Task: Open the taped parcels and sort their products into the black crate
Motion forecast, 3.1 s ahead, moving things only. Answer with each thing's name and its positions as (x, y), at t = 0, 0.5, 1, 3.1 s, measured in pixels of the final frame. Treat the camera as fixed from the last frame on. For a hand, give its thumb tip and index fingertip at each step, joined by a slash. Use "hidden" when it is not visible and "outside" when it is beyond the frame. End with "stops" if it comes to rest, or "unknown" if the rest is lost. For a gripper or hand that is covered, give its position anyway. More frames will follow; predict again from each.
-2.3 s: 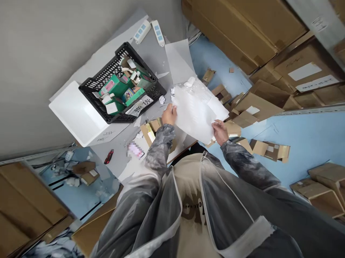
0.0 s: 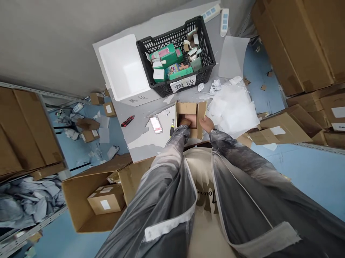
small open cardboard box: (189, 121) (190, 123) (181, 124) (181, 124)

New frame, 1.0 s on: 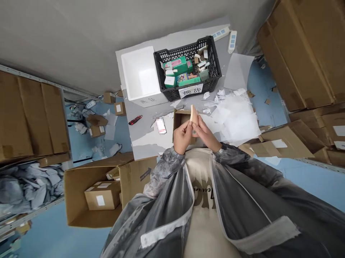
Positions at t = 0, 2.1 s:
left hand: (194, 121)/(194, 121) (184, 149)/(186, 147)

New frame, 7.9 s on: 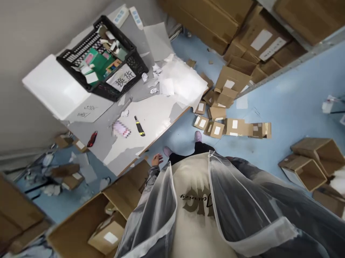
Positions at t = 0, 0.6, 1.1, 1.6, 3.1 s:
left hand: (161, 151)/(161, 153) (157, 154)/(160, 152) (141, 175)/(145, 170) (82, 205)/(82, 194) (138, 223)/(143, 214)

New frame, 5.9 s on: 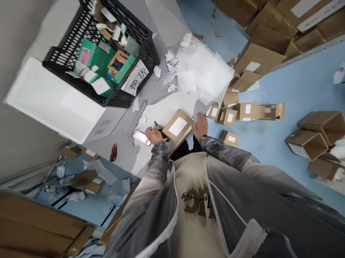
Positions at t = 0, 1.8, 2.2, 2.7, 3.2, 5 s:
black and yellow utility knife: (161, 132) (159, 133) (162, 137) (167, 134) (167, 133) (179, 118)
small taped parcel with white label: (178, 127) hidden (172, 123) (174, 121) (174, 121) (174, 118)
left hand: (155, 127)/(153, 124) (160, 131)/(166, 133) (164, 137)/(165, 138) (169, 135)/(165, 133) (171, 135)/(166, 133) (177, 123)/(174, 119)

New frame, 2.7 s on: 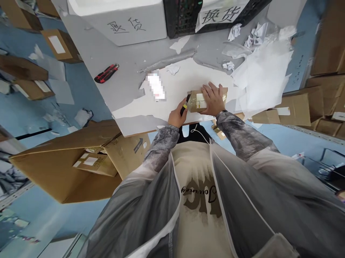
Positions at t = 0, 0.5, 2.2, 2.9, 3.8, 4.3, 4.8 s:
black and yellow utility knife: (184, 106) (185, 105) (210, 101) (201, 98) (183, 103) (173, 104) (161, 101)
small taped parcel with white label: (208, 100) (207, 100) (206, 97) (205, 97) (201, 100) (203, 101) (196, 102)
left hand: (187, 108)/(183, 103) (188, 111)/(184, 104) (207, 105)/(205, 99) (201, 102)/(203, 96) (178, 106)/(186, 101) (169, 109)/(172, 104) (161, 107)/(160, 100)
right hand: (195, 109)/(199, 88) (194, 109)/(198, 87) (213, 104)/(212, 98) (213, 102)/(212, 99) (213, 101)/(211, 103) (214, 100)/(211, 108) unknown

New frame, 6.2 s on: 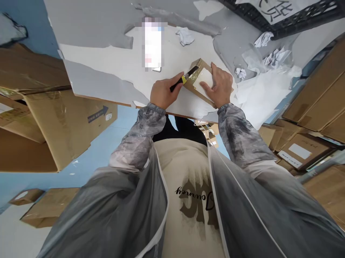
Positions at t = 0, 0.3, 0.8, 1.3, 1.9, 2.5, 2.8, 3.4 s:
black and yellow utility knife: (184, 79) (185, 76) (188, 75) (187, 75) (188, 76) (183, 81) (179, 84) (186, 76)
left hand: (182, 84)/(182, 73) (184, 81)/(181, 71) (187, 82)/(183, 69) (186, 82)/(183, 71) (185, 83)/(185, 70) (181, 90)/(182, 78) (173, 96)/(176, 84) (181, 84)/(182, 71)
right hand: (199, 83)/(207, 62) (199, 81)/(207, 64) (200, 82)/(208, 67) (205, 77)/(210, 66) (196, 81)/(208, 66) (194, 84)/(208, 64) (192, 89)/(205, 60) (197, 98)/(215, 69)

